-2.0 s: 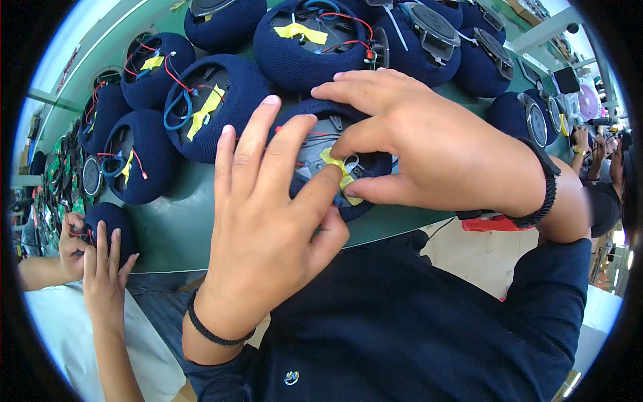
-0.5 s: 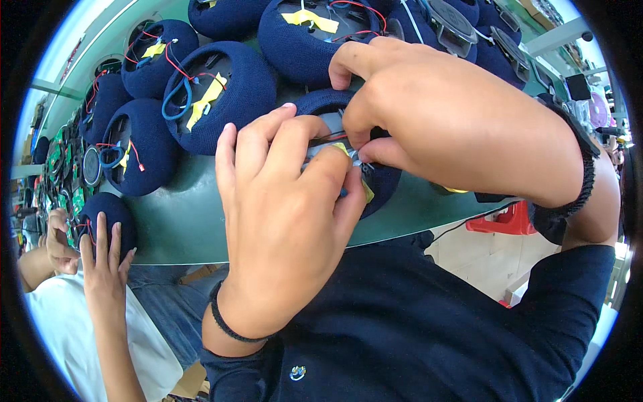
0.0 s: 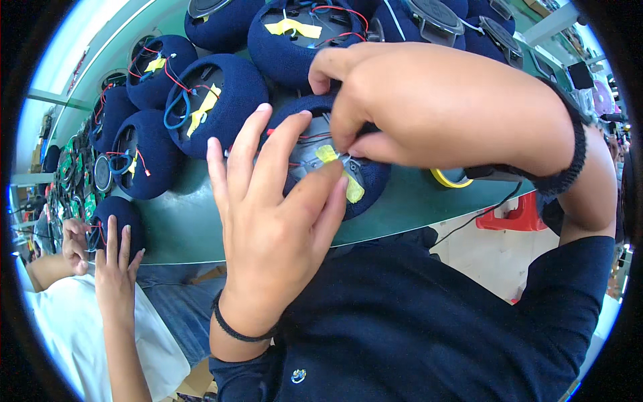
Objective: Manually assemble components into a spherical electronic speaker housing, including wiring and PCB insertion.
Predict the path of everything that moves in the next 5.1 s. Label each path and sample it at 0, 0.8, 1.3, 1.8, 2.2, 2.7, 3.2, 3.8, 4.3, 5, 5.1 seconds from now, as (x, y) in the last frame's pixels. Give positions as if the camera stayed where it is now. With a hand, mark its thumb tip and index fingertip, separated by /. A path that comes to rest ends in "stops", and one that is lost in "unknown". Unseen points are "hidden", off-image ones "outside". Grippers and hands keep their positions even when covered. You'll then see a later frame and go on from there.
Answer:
navy fabric-covered spherical speaker housing: (328, 159) (326, 156) (323, 158) (316, 167) (312, 173) (311, 171) (314, 169) (315, 171) (317, 165) stops
left hand: (323, 189)/(327, 169) (340, 237)/(353, 204) (328, 237)/(331, 221) (310, 237)/(306, 210) (307, 233)/(303, 220) (306, 239)/(301, 224) (319, 236)/(316, 222) (332, 239)/(320, 197) (279, 197)/(254, 168) (255, 169)/(244, 147) (256, 170)/(246, 148)
right hand: (369, 148)/(361, 141) (388, 166)/(368, 150) (400, 197)/(365, 165) (378, 234)/(358, 206) (362, 232)/(335, 211) (367, 239)/(330, 212) (369, 228)/(338, 211) (366, 213)/(338, 167) (353, 224)/(331, 166) (342, 227)/(311, 190) (341, 224)/(310, 190)

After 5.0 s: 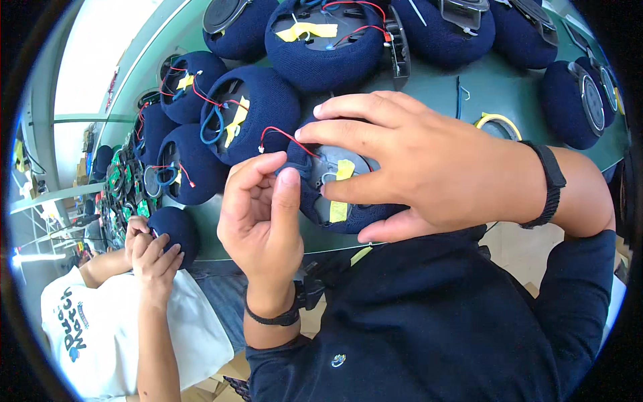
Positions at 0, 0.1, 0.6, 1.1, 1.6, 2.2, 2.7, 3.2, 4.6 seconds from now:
navy fabric-covered spherical speaker housing: (348, 171) (349, 170) (349, 169) (350, 166) (366, 170) stops
left hand: (290, 176)/(277, 155) (291, 177)/(279, 157) (280, 150)/(272, 136) (285, 130)/(280, 130) (285, 171)/(270, 159) (315, 172)/(308, 136) (284, 179)/(254, 122) (115, 158)/(117, 155) (54, 171)/(71, 163)
right hand: (378, 227)/(343, 194) (378, 224)/(344, 193) (387, 227)/(344, 188) (381, 211)/(338, 160) (316, 149)/(320, 118) (303, 110)/(308, 110) (383, 145)/(385, 131) (393, 139)/(394, 126) (395, 137)/(392, 120)

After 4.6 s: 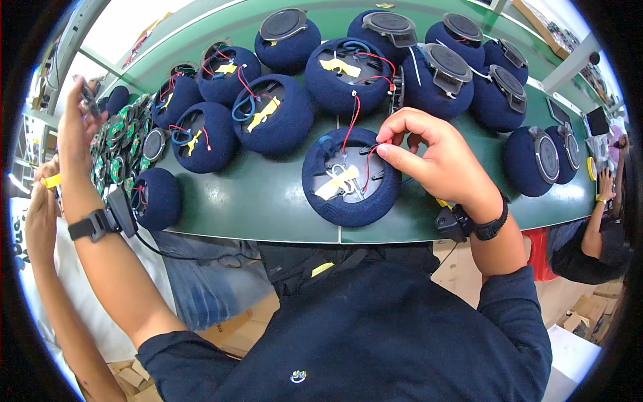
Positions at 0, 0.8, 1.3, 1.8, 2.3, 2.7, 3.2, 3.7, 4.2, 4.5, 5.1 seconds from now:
round gray speaker cap with green circuit board: (90, 100) (272, 205) (286, 226) (343, 262) (316, 248) (295, 236) (270, 222) (293, 198) (299, 193) (305, 189) (314, 185)
left hand: (79, 83)/(92, 88) (270, 201)/(265, 178) (265, 214)/(266, 192) (330, 264)/(335, 237) (339, 251)/(342, 242) (339, 249)/(346, 236) (230, 214)/(236, 185) (272, 217)/(243, 173) (284, 207)/(255, 165) (292, 206)/(263, 160) (311, 207)/(260, 150)
right hand: (380, 156)/(381, 144) (361, 190)/(351, 167) (374, 204)/(361, 193) (376, 214)/(370, 204) (380, 214)/(376, 205) (375, 212)/(368, 202) (370, 199)/(365, 187) (360, 184)/(346, 169) (366, 175)/(355, 172) (354, 204)/(353, 195) (352, 209)/(357, 196)

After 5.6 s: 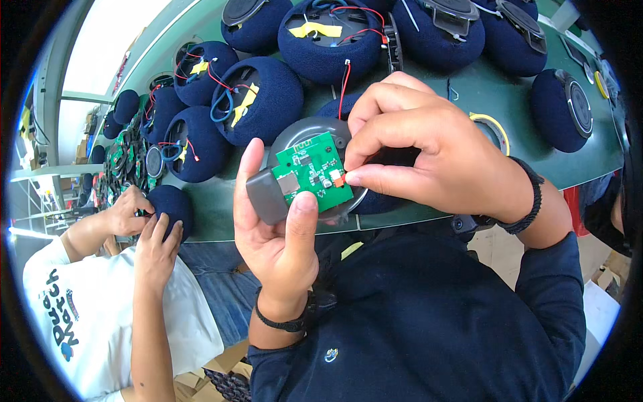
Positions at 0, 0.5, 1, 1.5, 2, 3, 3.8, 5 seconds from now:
round gray speaker cap with green circuit board: (311, 173) (315, 177) (327, 200) (325, 193) (313, 174) (314, 175) (316, 171) (291, 176)
left hand: (305, 198)/(253, 142) (314, 202)/(259, 144) (320, 237)/(269, 189) (319, 230)/(271, 182) (300, 205)/(261, 157) (300, 207)/(261, 157) (309, 204)/(268, 157) (283, 197)/(246, 155)
right hand: (358, 182)/(358, 167) (358, 189)/(369, 171) (365, 95)/(370, 95) (343, 72)/(323, 77) (358, 133)/(344, 127) (377, 120)/(333, 75) (358, 132)/(348, 118) (320, 178)/(329, 166)

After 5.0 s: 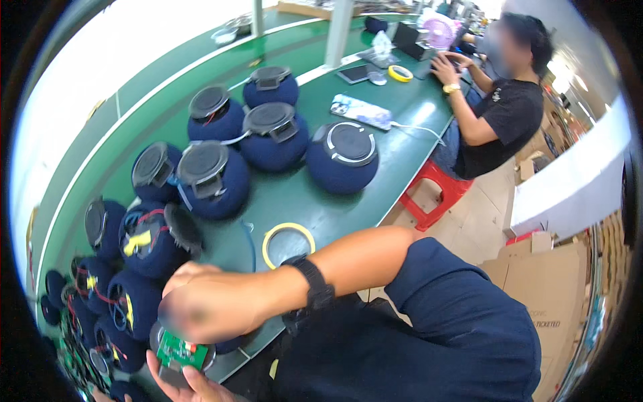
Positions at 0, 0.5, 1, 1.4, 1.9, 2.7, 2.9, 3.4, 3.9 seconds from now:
round gray speaker cap with green circuit board: (182, 350) (173, 341) (175, 347) (176, 350) (174, 348) (172, 349) (172, 346) (179, 335) (181, 337)
right hand: (196, 345)/(197, 334) (185, 337)/(182, 323) (216, 348)/(184, 329) (228, 360)/(189, 335) (228, 363)/(188, 335) (225, 369)/(188, 335) (228, 364)/(193, 329) (240, 350)/(199, 329) (235, 353)/(196, 331)

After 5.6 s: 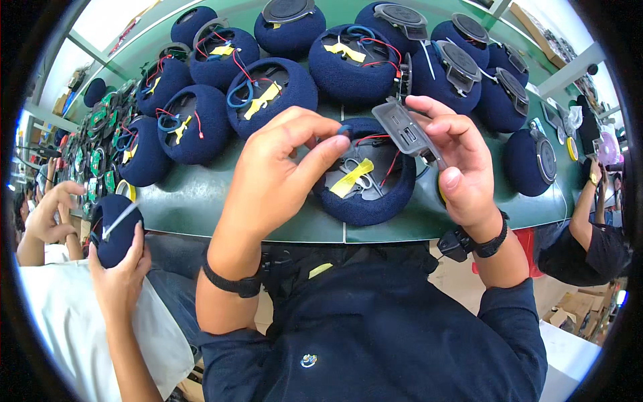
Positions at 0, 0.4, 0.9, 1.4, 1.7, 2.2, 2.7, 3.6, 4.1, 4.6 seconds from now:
round gray speaker cap with green circuit board: (410, 133) (421, 133) (383, 158) (375, 162) (374, 161) (373, 161) (365, 164) (356, 187) stops
left hand: (339, 147)/(335, 130) (341, 110)/(338, 114) (341, 112)/(342, 114) (342, 113)/(345, 112) (344, 112)/(346, 112) (341, 112)/(345, 113) (327, 122)/(329, 118) (311, 129)/(321, 138) (318, 131)/(329, 137) (315, 130)/(325, 141)
right hand: (444, 177)/(428, 123) (454, 170)/(433, 122) (392, 210)/(395, 151) (392, 205)/(389, 162) (393, 204)/(388, 161) (393, 205)/(387, 161) (376, 211)/(371, 159) (352, 234)/(360, 193) (350, 232)/(364, 192) (355, 234)/(364, 195)

